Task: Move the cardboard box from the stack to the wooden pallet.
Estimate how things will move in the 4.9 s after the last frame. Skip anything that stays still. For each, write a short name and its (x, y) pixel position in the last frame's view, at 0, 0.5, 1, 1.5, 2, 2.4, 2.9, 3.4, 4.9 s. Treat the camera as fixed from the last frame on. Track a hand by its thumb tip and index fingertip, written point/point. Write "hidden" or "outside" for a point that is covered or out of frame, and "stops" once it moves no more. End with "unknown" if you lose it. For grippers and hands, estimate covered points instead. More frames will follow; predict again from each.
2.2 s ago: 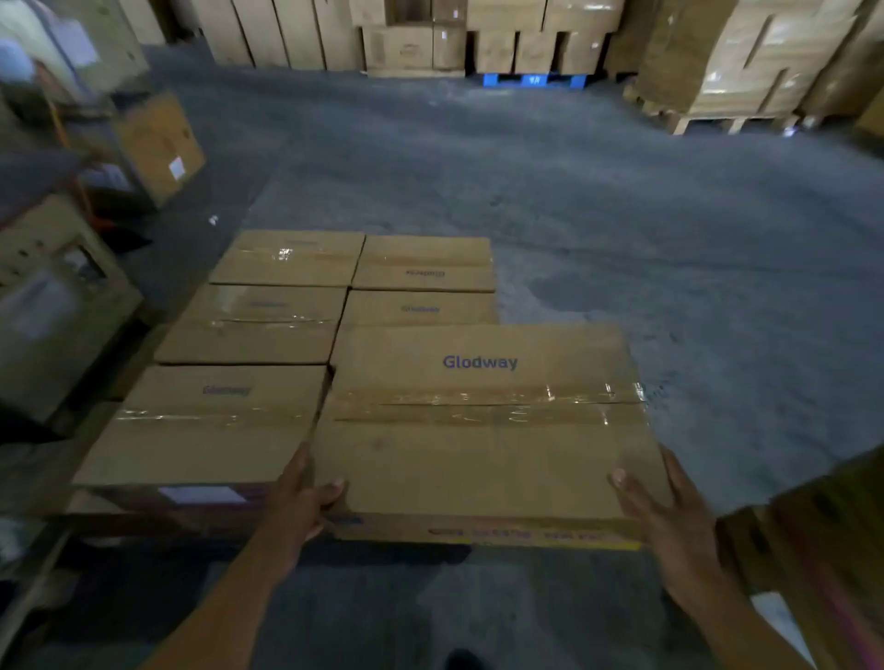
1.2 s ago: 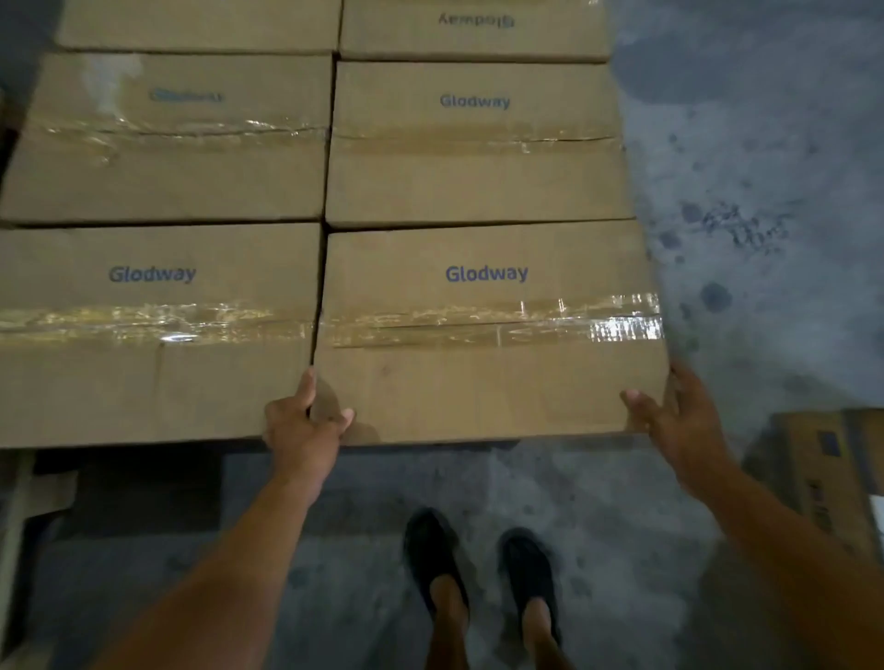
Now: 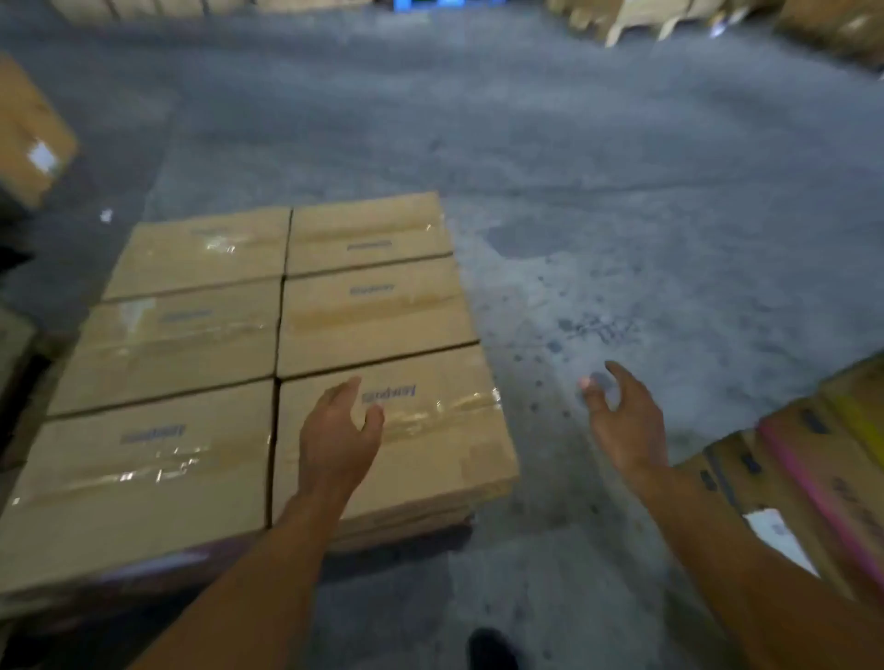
plain-topped cardboard box with yellow stripe: hidden outside outside outside outside outside outside outside (312, 81)
left hand: (375, 405)/(352, 382) (812, 266)/(726, 242) outside outside outside outside outside outside (196, 108)/(183, 97)
right hand: (584, 379)/(606, 363) outside unknown

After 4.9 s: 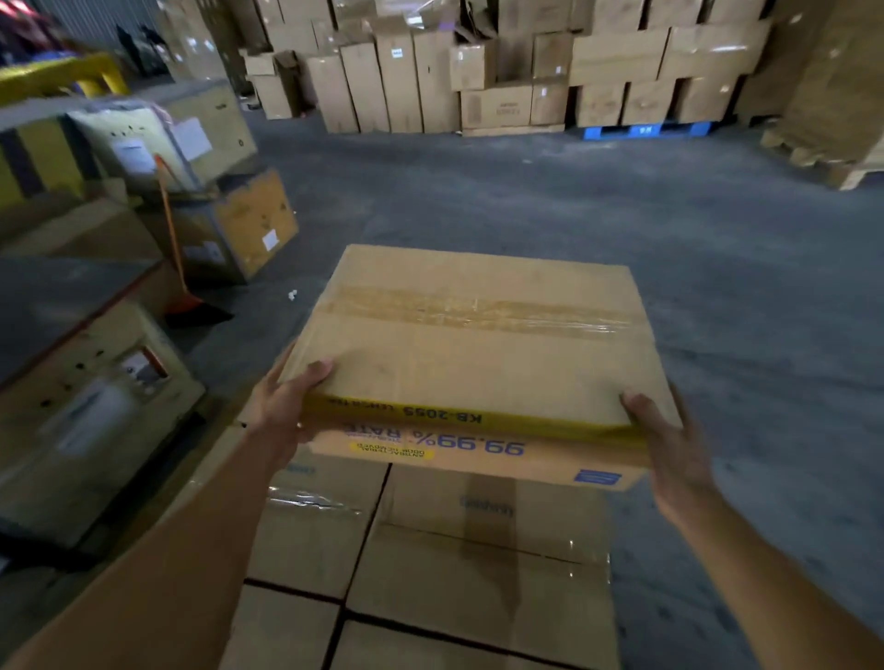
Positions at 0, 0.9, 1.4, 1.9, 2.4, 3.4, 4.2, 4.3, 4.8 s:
plain-topped cardboard box with yellow stripe: (472, 356) (385, 369) (384, 376) (377, 369) stops
left hand: (333, 361)/(324, 346) (309, 368)/(308, 365) (308, 376)/(308, 371) (298, 383)/(273, 380) (320, 364)/(328, 342) unknown
right hand: (624, 395)/(632, 373) (456, 387)/(460, 379) (455, 397)/(464, 384) (451, 398)/(489, 389) (545, 447)/(602, 438) unknown

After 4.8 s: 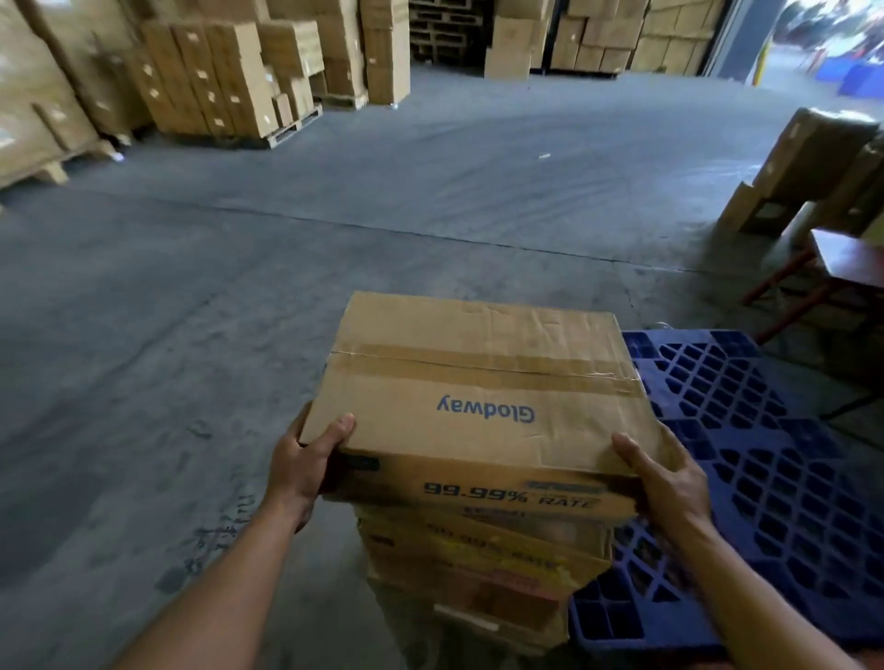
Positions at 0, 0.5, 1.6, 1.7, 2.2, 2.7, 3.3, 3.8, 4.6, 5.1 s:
Glodway cardboard box with blue stripe: (477, 398) (341, 474) hidden hidden outside outside outside outside outside outside
left hand: (355, 412)/(339, 403) outside unknown
right hand: (616, 436)/(644, 420) (592, 406)/(583, 365) outside outside outside outside outside outside outside outside

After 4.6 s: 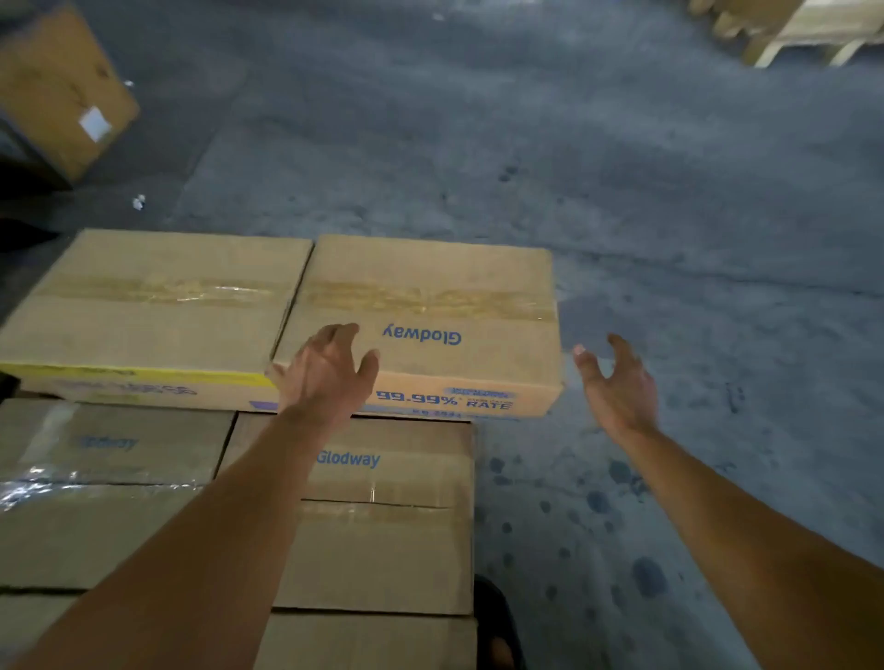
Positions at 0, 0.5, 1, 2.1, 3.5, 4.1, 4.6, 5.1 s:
left hand: (376, 350)/(357, 333) outside/(578, 615) unknown
right hand: (579, 342)/(611, 334) outside unknown

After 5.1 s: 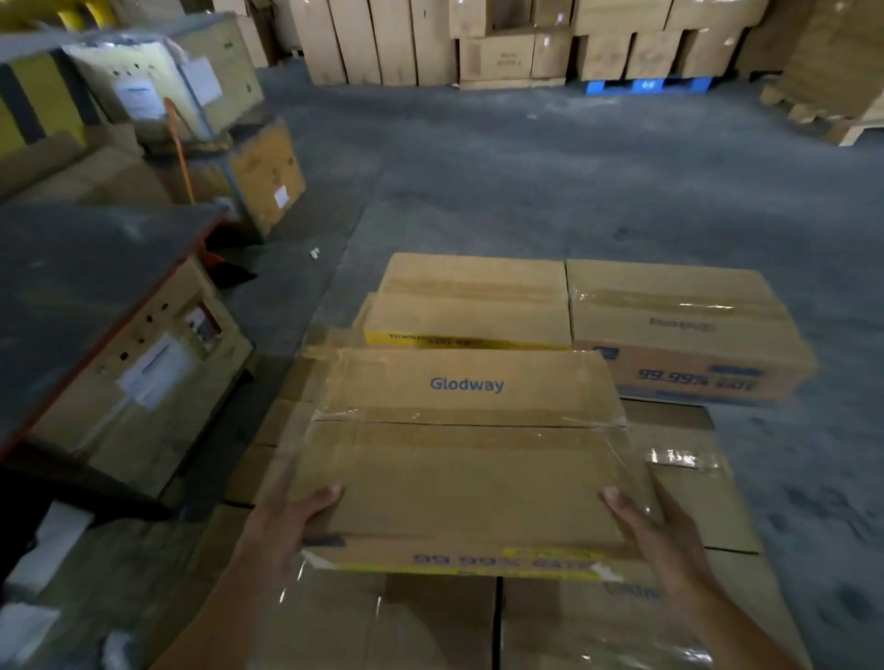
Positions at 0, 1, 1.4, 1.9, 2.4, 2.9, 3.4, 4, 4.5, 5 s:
taped Glodway cardboard box with yellow stripe: (463, 459) (452, 409) (451, 410) (464, 423) stops
left hand: (344, 491)/(320, 460) (361, 432)/(353, 406) (359, 436)/(355, 415) (360, 435)/(322, 407) (439, 486)/(425, 439) unknown
right hand: (607, 493)/(616, 474) (550, 454)/(566, 436) (549, 459)/(560, 439) (547, 451)/(582, 437) (762, 582)/(807, 559) unknown

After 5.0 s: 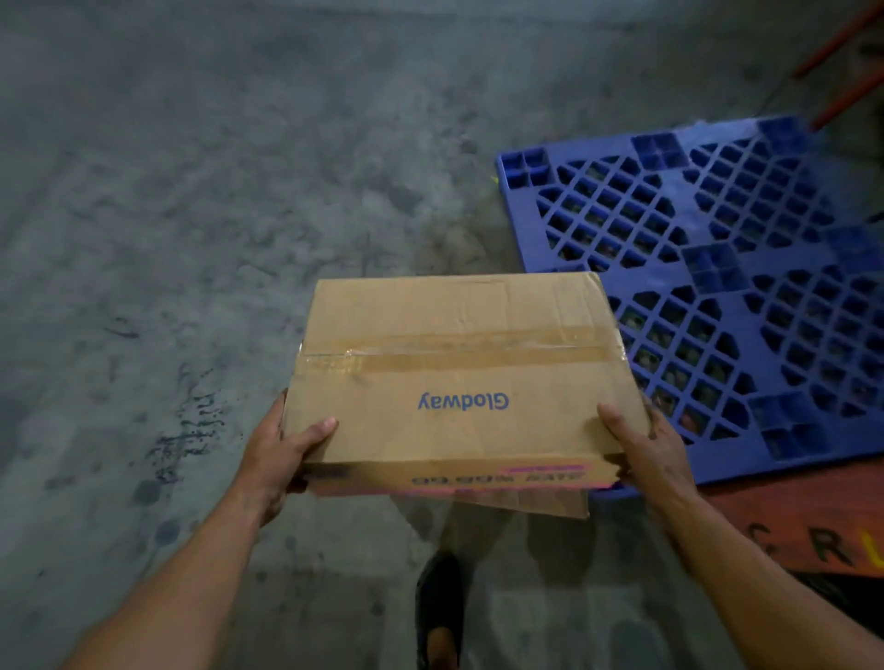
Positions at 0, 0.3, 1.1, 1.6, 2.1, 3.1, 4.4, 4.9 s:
Glodway cardboard box with pink stripe: (459, 380) (408, 379) hidden hidden outside outside outside outside
left hand: (334, 421)/(317, 390) (205, 545)/(146, 494) unknown
right hand: (597, 403)/(627, 390) (626, 399)/(650, 342) unknown

